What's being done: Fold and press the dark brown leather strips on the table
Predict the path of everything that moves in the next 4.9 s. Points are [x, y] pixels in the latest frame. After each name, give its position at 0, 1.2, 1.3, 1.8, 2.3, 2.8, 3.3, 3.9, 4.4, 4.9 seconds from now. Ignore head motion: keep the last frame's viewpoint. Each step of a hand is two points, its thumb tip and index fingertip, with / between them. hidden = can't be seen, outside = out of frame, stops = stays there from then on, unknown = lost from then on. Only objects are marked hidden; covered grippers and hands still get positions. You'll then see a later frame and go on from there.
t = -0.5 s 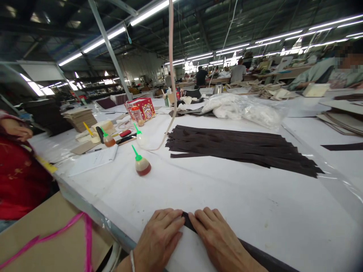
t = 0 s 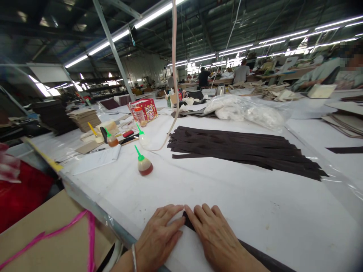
dark brown leather strip: [255, 253] outside outside outside outside outside outside outside outside outside
left hand: [176, 229]/[187, 221] [181, 228]/[205, 224] [181, 228]/[205, 224] [220, 245]/[239, 242] [226, 258]/[253, 250] [221, 256]/[260, 253] outside outside outside outside
right hand: [203, 227]/[186, 209] [231, 245]/[224, 243] [236, 249]/[232, 250] [255, 259]/[249, 261] outside outside outside outside unknown

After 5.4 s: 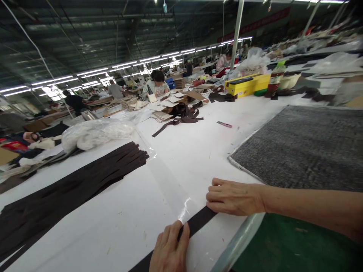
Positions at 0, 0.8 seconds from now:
dark brown leather strip: [142, 265] [158, 252]
left hand: [172, 243]/[186, 225] [188, 230]/[200, 215]
right hand: [215, 207]/[219, 210] [225, 200]/[219, 201]

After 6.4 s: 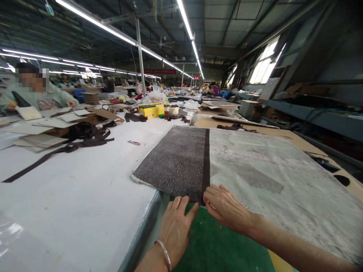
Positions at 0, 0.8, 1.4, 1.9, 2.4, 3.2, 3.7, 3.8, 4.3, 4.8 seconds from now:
dark brown leather strip: [207, 159] [205, 158] [206, 155] [252, 85] [179, 118] hidden hidden hidden hidden hidden
left hand: [185, 216]/[199, 204] [183, 217]/[198, 204] [199, 222]/[200, 205] [197, 213]/[198, 204] [166, 194]/[173, 190] unknown
right hand: [210, 203]/[210, 208] [214, 191]/[215, 195] [214, 180]/[211, 176] [301, 34]/[305, 26] [180, 116]/[178, 112] unknown

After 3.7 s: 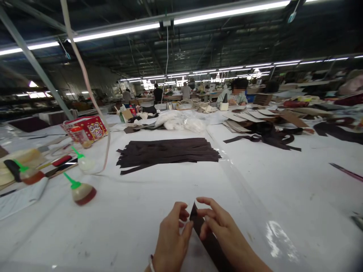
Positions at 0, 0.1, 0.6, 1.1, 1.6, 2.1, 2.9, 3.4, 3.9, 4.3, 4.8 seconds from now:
dark brown leather strip: [221, 261] [220, 260] [216, 260] [215, 261] [217, 264] [221, 266] outside [254, 244] [221, 229] [194, 226] [186, 224]
left hand: [192, 221]/[190, 210] [190, 220]/[193, 215] [194, 221]/[191, 222] [185, 219]/[181, 226] [188, 219]/[181, 226] [174, 218]/[168, 228] [186, 214]/[181, 216] [150, 209]/[145, 209] [143, 223]/[138, 220] [133, 228]/[130, 224] [124, 246]/[133, 233]
right hand: [205, 216]/[197, 201] [205, 216]/[197, 201] [198, 219]/[194, 214] [192, 218]/[197, 226] [191, 221]/[197, 227] [193, 219]/[199, 226] [199, 247]/[194, 235] outside/[308, 259] [226, 206]/[221, 203] [147, 224]/[141, 224] [145, 222]/[139, 225]

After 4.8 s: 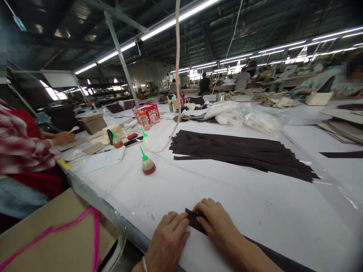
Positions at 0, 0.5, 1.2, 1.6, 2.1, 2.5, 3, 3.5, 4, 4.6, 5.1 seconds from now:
dark brown leather strip: [264, 252] [261, 248] [255, 246] [262, 247] [288, 261] [304, 270] outside outside outside outside outside
left hand: [184, 231]/[193, 224] [184, 231]/[190, 222] [180, 229]/[187, 221] [181, 227]/[190, 226] [184, 226]/[200, 216] [186, 225]/[205, 218] [195, 223]/[212, 221] [226, 249]/[245, 240] [218, 245]/[251, 242] [232, 245]/[265, 248] outside
right hand: [202, 217]/[195, 217] [201, 218]/[192, 218] [200, 227]/[188, 215] [209, 225]/[193, 214] [215, 232]/[210, 232] [232, 238]/[225, 242] [253, 250]/[247, 254] [277, 264]/[275, 271] outside outside outside

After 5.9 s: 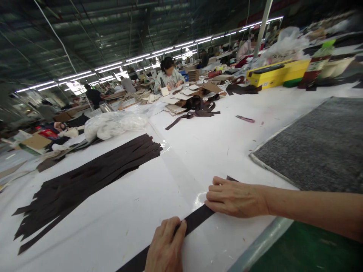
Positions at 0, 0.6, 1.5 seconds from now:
dark brown leather strip: [147, 255] [167, 242] [182, 230]
left hand: [172, 241]/[187, 222] [194, 225]/[210, 203] [209, 211]/[223, 192]
right hand: [215, 205]/[215, 208] [226, 198]/[229, 200] [243, 186]/[240, 187]

